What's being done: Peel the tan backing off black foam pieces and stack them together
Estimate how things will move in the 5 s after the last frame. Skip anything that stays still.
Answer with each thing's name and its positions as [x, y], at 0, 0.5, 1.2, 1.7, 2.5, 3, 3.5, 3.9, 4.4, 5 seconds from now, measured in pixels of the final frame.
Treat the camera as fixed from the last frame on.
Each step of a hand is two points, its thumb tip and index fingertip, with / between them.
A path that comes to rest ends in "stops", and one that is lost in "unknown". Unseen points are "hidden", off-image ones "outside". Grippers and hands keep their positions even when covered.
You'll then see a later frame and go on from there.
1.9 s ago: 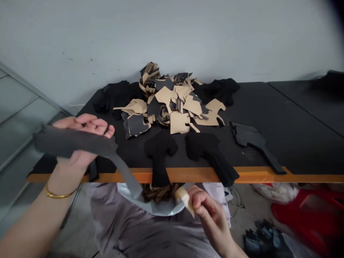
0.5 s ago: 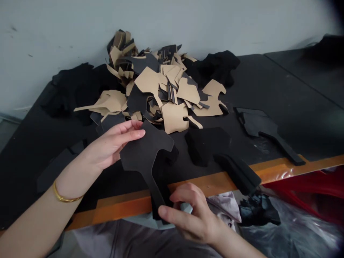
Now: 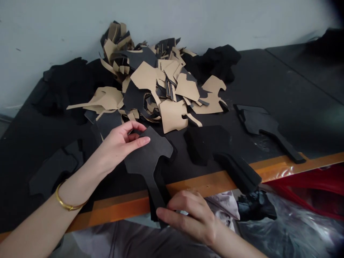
right hand: [169, 216]/[158, 214] [167, 217]/[156, 213] [167, 212]/[159, 206] [167, 212]/[158, 207] [171, 210]/[159, 205] [172, 210]/[159, 207] [180, 217]/[164, 201] [169, 210]/[161, 192] [175, 224]/[161, 206] [172, 215]/[161, 202]

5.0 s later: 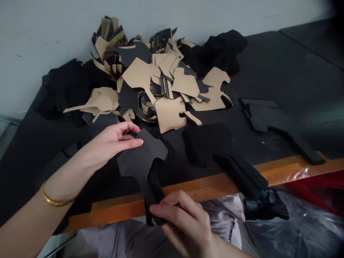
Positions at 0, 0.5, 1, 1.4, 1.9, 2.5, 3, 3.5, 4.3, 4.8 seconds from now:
black foam piece: [141, 159] [142, 159] [142, 159] [143, 159] [140, 161] [136, 164] [137, 166] [141, 163] [146, 160] [144, 160]
left hand: [144, 142]/[138, 134] [144, 143]/[139, 134] [146, 143]/[139, 135] [146, 144]/[139, 136] [146, 148]/[141, 137] [145, 148]/[141, 138] [146, 149]/[141, 138] [146, 148]/[141, 137] [145, 147]/[142, 140] [143, 148]/[136, 116]
right hand: [163, 223]/[151, 209] [163, 222]/[151, 208] [164, 221]/[151, 209] [167, 219]/[153, 209] [169, 215]/[158, 206] [171, 211]/[159, 205] [171, 211]/[157, 203] [181, 227]/[160, 207] [173, 222]/[158, 205] [178, 220]/[158, 205]

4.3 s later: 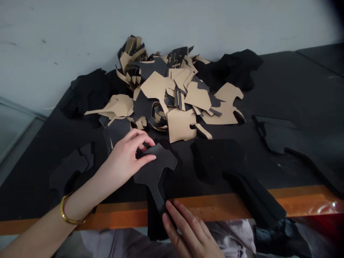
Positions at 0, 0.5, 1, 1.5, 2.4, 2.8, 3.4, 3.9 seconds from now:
black foam piece: [155, 168] [155, 166] [160, 170] [160, 161] [97, 170] [64, 174] stops
black foam piece: [182, 125] [182, 125] [182, 125] [182, 125] [182, 125] [186, 130] outside outside
left hand: [154, 155]/[152, 148] [153, 156]/[149, 124] [170, 173]/[168, 145] [167, 159]/[159, 136] [79, 153]/[92, 143] [179, 132]/[188, 137] outside outside
right hand: [176, 240]/[161, 218] [181, 239]/[162, 218] [180, 238]/[161, 217] [194, 239]/[167, 221] [189, 109]/[190, 112] [223, 182]/[222, 185] unknown

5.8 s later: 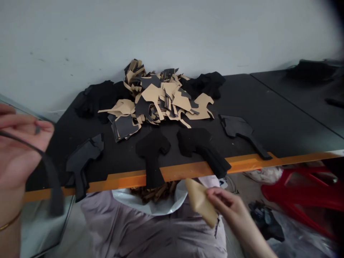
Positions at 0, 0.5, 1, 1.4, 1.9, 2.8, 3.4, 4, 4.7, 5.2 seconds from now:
black foam piece: hidden [139, 148] [148, 140] [151, 140] [152, 140] [152, 138] [154, 137] [153, 137] [149, 140] [148, 141]
right hand: [206, 191]/[204, 192] [171, 208]/[161, 200] [162, 186]/[153, 179] [164, 178]/[156, 174] [165, 179]/[157, 174] [165, 176]/[157, 174] [166, 175]/[158, 173] [165, 177]/[157, 174] [164, 180]/[157, 174] [169, 180]/[156, 174]

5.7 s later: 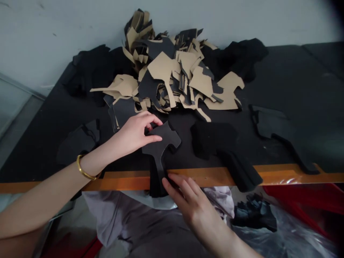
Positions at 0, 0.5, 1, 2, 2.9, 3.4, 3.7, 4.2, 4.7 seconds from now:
black foam piece: [161, 143] [159, 142] [163, 144] [158, 139] [101, 142] [66, 144] stops
black foam piece: [161, 67] [161, 67] [161, 67] [161, 67] [147, 43] [194, 187] [198, 213] [198, 218] [193, 215]
left hand: [163, 139]/[160, 127] [161, 139]/[160, 109] [173, 147]/[167, 122] [149, 117]/[149, 111] [143, 39]/[148, 40] [201, 198]/[207, 190] [210, 204]/[208, 204] [218, 210]/[214, 211] [212, 205]/[208, 209]
right hand: [182, 196]/[163, 180] [189, 196]/[163, 181] [188, 194]/[163, 180] [184, 195]/[164, 184] [197, 201]/[177, 196] [212, 204]/[211, 196] [226, 211]/[210, 202] [217, 210]/[204, 204] [213, 208]/[202, 208]

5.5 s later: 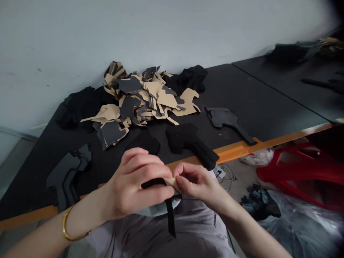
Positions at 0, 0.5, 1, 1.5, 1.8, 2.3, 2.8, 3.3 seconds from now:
black foam piece: [164, 192] [168, 197] [144, 173] [121, 151] [169, 142] [189, 129] [185, 130] [186, 131]
tan backing paper: [171, 183] [174, 177] [211, 154] [157, 192] hidden hidden hidden hidden
left hand: [165, 182]/[171, 191] [153, 199]/[160, 213] unknown
right hand: [172, 178]/[175, 182] [172, 176]/[170, 160] [222, 155]/[224, 154] [168, 195]/[162, 193] [215, 173]/[230, 165] [221, 150]/[221, 145] [213, 155]/[211, 152] [216, 153]/[214, 150]

